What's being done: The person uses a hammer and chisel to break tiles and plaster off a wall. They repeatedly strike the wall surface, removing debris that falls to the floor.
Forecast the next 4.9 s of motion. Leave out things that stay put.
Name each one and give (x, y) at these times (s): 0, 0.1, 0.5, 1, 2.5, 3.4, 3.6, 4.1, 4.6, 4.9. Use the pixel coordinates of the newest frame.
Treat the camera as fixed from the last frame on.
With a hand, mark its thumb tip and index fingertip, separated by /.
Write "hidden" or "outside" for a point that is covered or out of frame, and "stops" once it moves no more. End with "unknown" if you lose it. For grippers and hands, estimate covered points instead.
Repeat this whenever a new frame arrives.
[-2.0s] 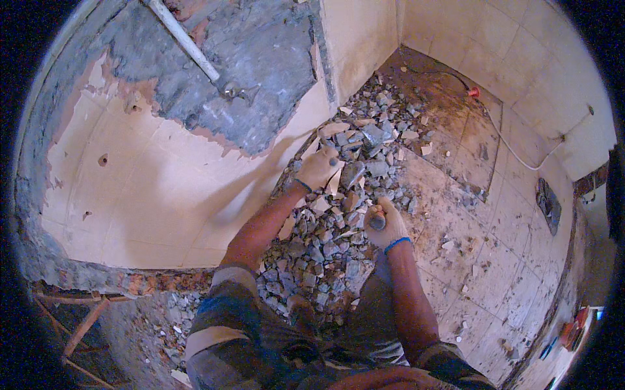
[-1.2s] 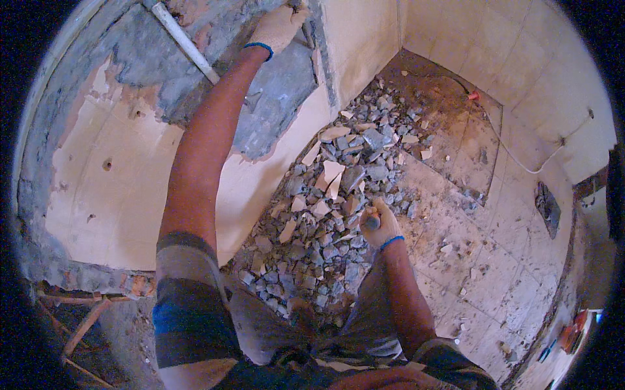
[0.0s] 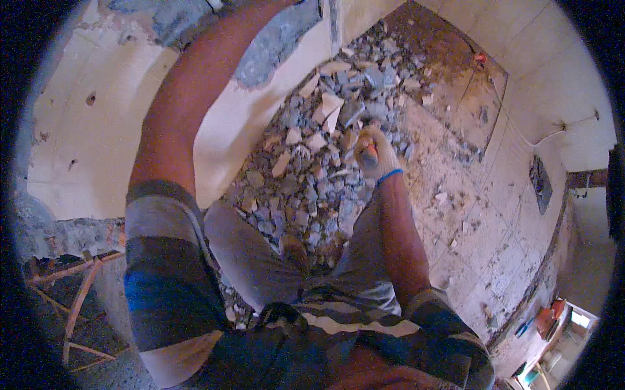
club hammer with orange and black handle: (369, 156) (373, 153) (404, 153) (408, 178) (404, 185) (423, 166) (424, 126) (280, 107) (264, 113) (276, 101)
long steel chisel: hidden hidden hidden outside (313, 9) (294, 35) (297, 41) (296, 42) (295, 42) (294, 37)
left hand: outside outside outside outside (320, 8)/(317, 5) (291, 39)/(291, 37) (294, 48)/(293, 44) (304, 50)/(297, 43) (293, 48)/(293, 44) (288, 45)/(290, 43)
right hand: (368, 129)/(367, 136) (374, 128)/(373, 133) (402, 141)/(396, 138) (412, 161)/(409, 163) (407, 179)/(406, 186) (415, 176)/(415, 182) (413, 151)/(419, 152) (312, 119)/(313, 99) (296, 118)/(305, 107) (299, 118)/(310, 109)

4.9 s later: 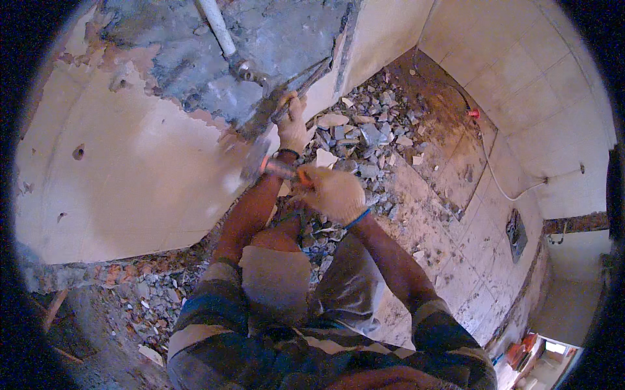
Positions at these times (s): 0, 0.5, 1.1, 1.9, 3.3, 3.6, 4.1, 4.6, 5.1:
club hammer with orange and black handle: (276, 168) (260, 177) (264, 180) (289, 156) (269, 155) (255, 186) (274, 148) (276, 147) (272, 153)
right hand: (299, 190)/(310, 182) (288, 195)/(300, 185) (291, 189)/(301, 180) (303, 183)/(320, 178) (287, 179)/(301, 170) (282, 194)/(291, 183) (285, 187)/(298, 176) (290, 180)/(303, 173) (290, 174)/(300, 167)

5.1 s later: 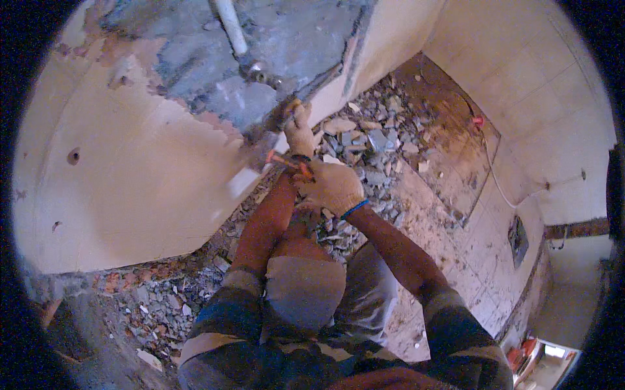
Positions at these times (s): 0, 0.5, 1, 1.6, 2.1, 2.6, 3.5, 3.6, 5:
club hammer with orange and black handle: (280, 160) (279, 163) (334, 198) (388, 250) (388, 244) (385, 242) (384, 239) (384, 238) (314, 118)
long steel chisel: (306, 98) (305, 101) (312, 93) (367, 107) (343, 133) outside (314, 2) (313, 1) (377, 10)
left hand: (303, 104)/(300, 99) (298, 104)/(299, 100) (310, 101)/(308, 96) (367, 121)/(369, 110) (356, 147)/(344, 144) outside outside (344, 3)/(334, 5) (381, 8)/outside
right hand: (299, 182)/(310, 174) (295, 187)/(311, 180) (345, 228)/(357, 226) (385, 270)/(391, 275) (382, 265)/(389, 268) (381, 262)/(388, 264) (380, 258)/(387, 262) (380, 259)/(387, 263) (337, 172)/(370, 160)

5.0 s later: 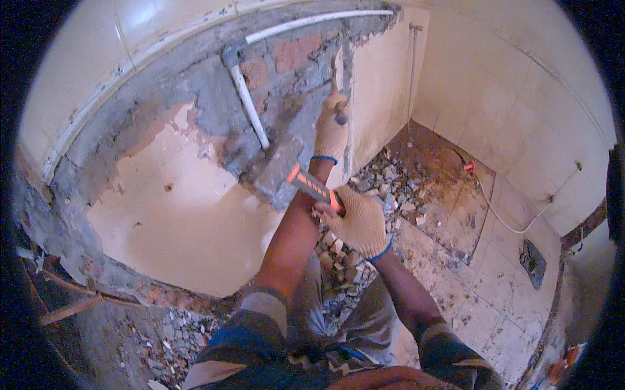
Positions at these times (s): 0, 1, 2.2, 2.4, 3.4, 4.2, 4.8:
club hammer with orange and black handle: (305, 181) (305, 151) (288, 182) (279, 200) (265, 213) (276, 177) (357, 247)
long steel chisel: (340, 110) (312, 103) (313, 103) (307, 104) (310, 96) (308, 96) (288, 100)
left hand: (342, 108)/(342, 100) (320, 97)/(319, 95) (324, 94)/(322, 94) (319, 95)/(319, 93) (312, 94)/(313, 92) (309, 91)/(312, 92) (293, 91)/(297, 100)
right hand: (318, 208)/(339, 201) (310, 177)/(332, 179) (303, 211)/(324, 202) (300, 215)/(322, 199) (294, 225)/(310, 199) (294, 205)/(315, 191) (353, 268)/(363, 266)

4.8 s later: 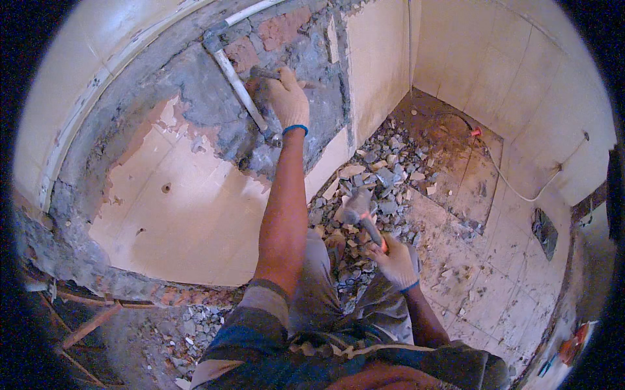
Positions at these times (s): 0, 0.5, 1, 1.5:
club hammer with orange and black handle: (369, 225) (388, 258) stops
long steel chisel: (281, 78) (318, 97) (380, 188) hidden
left hand: (285, 68)/(290, 77) (324, 78)/(318, 93) (391, 181)/(370, 178) (360, 199)/(343, 200)
right hand: (367, 248)/(377, 244) (388, 273)/(399, 264) (387, 272)/(398, 272) (385, 272)/(396, 273)

